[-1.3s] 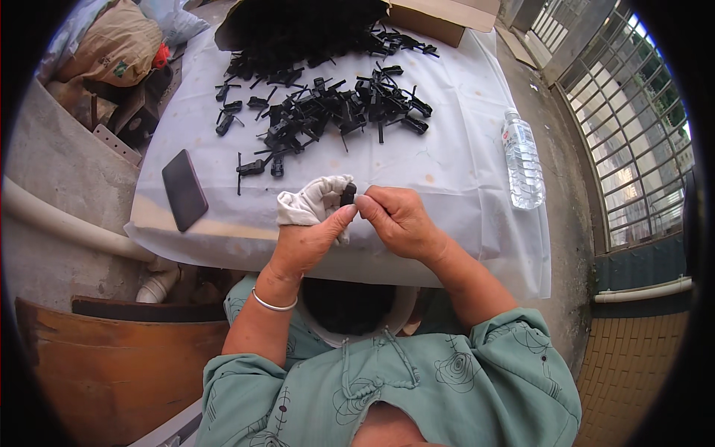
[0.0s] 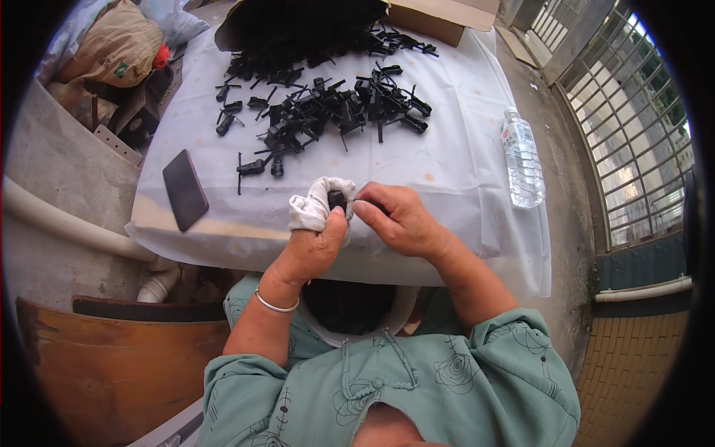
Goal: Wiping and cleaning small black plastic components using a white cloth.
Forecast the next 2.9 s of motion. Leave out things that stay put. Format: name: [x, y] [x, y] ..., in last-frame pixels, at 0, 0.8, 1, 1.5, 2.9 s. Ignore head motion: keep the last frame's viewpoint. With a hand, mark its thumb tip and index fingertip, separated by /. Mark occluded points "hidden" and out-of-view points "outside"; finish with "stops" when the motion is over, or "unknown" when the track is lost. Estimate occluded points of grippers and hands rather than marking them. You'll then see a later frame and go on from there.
white cloth: [316, 203] [319, 215] [308, 228] [302, 160] [335, 243]
small black plastic component: [336, 201] [339, 206] [334, 226] hidden hidden
bunch of black plastic components: [289, 132] [289, 132] [289, 132] [342, 146] [376, 174]
thin dark trimming tool: [364, 202] [365, 180] [365, 175] [366, 164] [398, 212]
left hand: [343, 212]/[349, 190] [343, 217]/[346, 196] [334, 228]/[334, 202] [328, 165]/[328, 136] [380, 243]/[371, 214]
right hand: [357, 208]/[362, 207] [343, 212]/[351, 220] [345, 209]/[359, 215] [365, 166]/[373, 164] [380, 221]/[390, 225]

